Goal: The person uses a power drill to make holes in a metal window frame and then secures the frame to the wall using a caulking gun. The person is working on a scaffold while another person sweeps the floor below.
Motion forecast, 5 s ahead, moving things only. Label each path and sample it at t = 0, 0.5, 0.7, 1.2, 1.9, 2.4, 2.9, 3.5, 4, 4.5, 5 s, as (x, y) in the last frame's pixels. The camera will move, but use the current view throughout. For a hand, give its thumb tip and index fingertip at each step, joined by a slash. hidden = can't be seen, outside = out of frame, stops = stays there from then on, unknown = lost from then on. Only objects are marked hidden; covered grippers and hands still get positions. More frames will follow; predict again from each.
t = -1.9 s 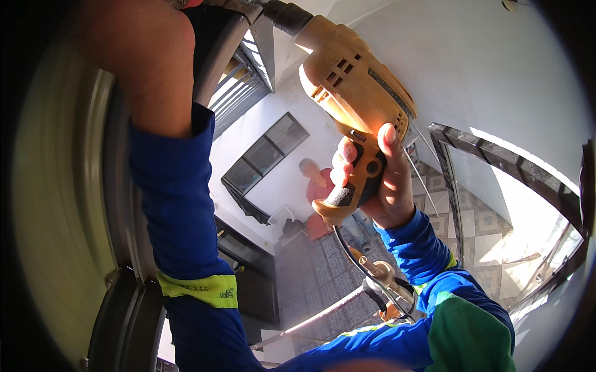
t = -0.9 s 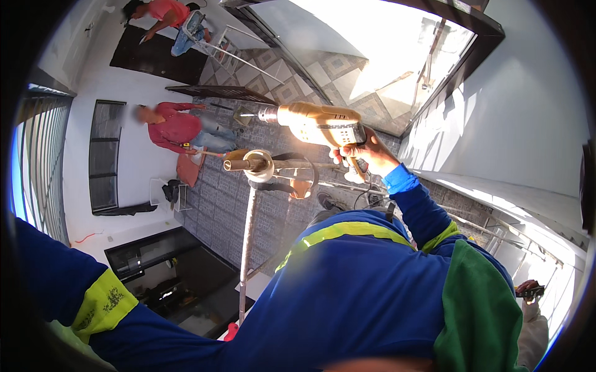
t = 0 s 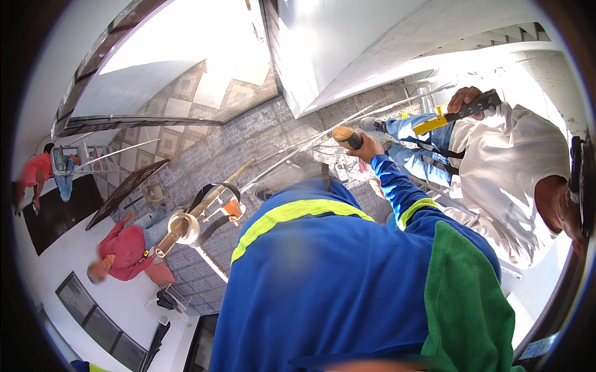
yellow corded power drill: (347, 139) (371, 153) (395, 162) (437, 210) hidden hidden hidden hidden hidden hidden hidden
black rivet gun with yellow handles: (460, 112) (460, 112) (460, 112) (460, 112) (353, 144) (323, 127) (221, 131) hidden hidden hidden hidden
left hand: (209, 179)/(213, 179) (237, 174)/(240, 175) (239, 172)/(241, 173) (213, 165)/(215, 165) (62, 262)/(60, 251) unknown
right hand: (347, 153)/(357, 137) (376, 165)/(381, 152) (394, 175)/(402, 160) (397, 139)/(409, 124) (330, 193)/(322, 140) (325, 155)/(271, 138) (225, 132)/(191, 146) unknown

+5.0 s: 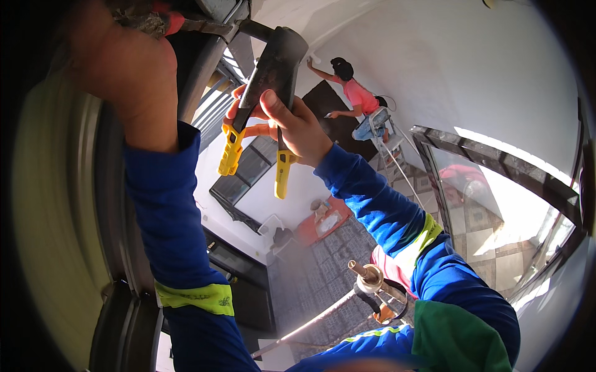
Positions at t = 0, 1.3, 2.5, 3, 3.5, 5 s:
black rivet gun with yellow handles: (268, 100) (251, 132) (257, 132) (248, 134) (247, 140) (250, 130)
red-handled locking pliers: (163, 21) hidden hidden hidden hidden (174, 30)
right hand: (277, 80)/(230, 96) (311, 53)/(214, 112) (283, 102)/(264, 108) (318, 111)/(243, 105) (372, 183)/(209, 134) (265, 180)/(200, 139)

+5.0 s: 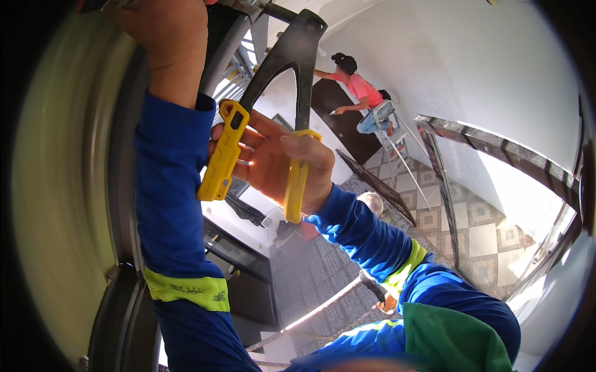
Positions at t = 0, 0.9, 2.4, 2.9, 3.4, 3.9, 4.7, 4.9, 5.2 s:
black rivet gun with yellow handles: (275, 98) (254, 107) (261, 121) (267, 161) (263, 166) (260, 111) (299, 78) (284, 81) (293, 81)
right hand: (288, 142)/(223, 108) (249, 97)/(209, 102) (275, 89)/(229, 96) (256, 83)/(213, 106) (253, 88)/(207, 117) (265, 89)/(216, 99) (356, 108)/(323, 110) (331, 111)/(293, 109) (350, 99)/(325, 86)

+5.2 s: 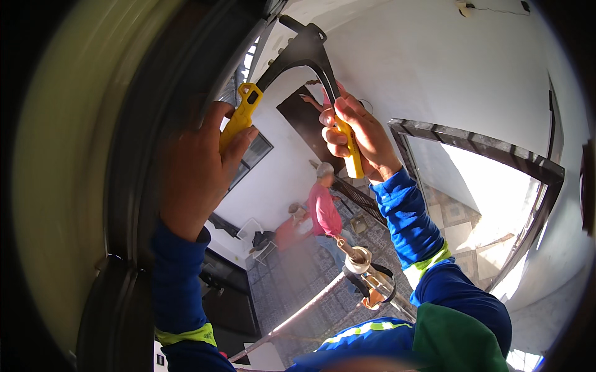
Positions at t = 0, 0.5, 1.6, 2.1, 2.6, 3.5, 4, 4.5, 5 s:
black rivet gun with yellow handles: (298, 74) (306, 80) (274, 91) (274, 86) (280, 87) (286, 87) (291, 94) (381, 240) (423, 280)
left hand: (247, 123)/(228, 109) (280, 122)/(255, 101) (278, 157)/(235, 89) (261, 154)/(236, 91) (269, 118)/(242, 123) (293, 142)/(237, 103) (284, 139)/(252, 126) (355, 253)/(347, 247) (396, 302)/(398, 288)
right hand: (341, 90)/(319, 82) (337, 84)/(327, 93) (307, 58)/(241, 82) (297, 54)/(239, 77) (287, 44)/(237, 78) (322, 56)/(259, 65) (302, 62)/(272, 73) (376, 265)/(376, 251) (411, 282)/(416, 278)

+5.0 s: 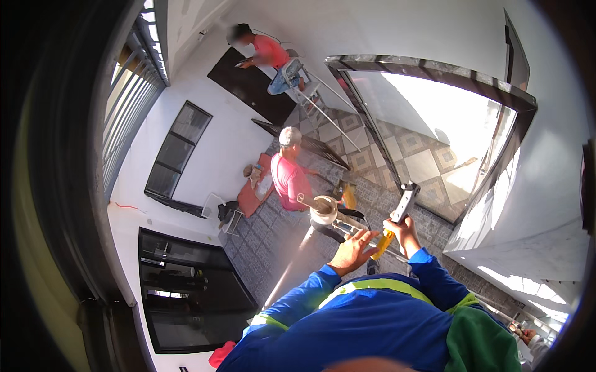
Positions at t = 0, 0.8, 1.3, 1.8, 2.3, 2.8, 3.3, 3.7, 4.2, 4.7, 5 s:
black rivet gun with yellow handles: (398, 219) (452, 318) (447, 338) (486, 362) (532, 339) stops
left hand: (376, 248)/(375, 233) (367, 190)/(370, 178) unknown
right hand: (386, 223)/(390, 217) (461, 306)/(471, 306) (451, 336)/(454, 341) (473, 354)/outside unknown

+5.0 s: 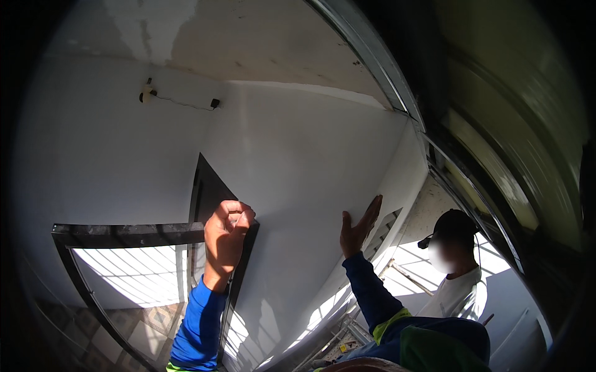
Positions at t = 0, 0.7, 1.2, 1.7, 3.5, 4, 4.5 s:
left hand: (244, 215)/(248, 216) (297, 3)/(290, 22) (284, 43)/outside (312, 62)/(297, 7) unknown
right hand: (344, 209)/(380, 196) (343, 211)/(379, 196) (344, 211)/(379, 197) (342, 214)/(375, 200) (310, 297)/(318, 274) (355, 348)/(359, 332) (395, 363)/(391, 344)

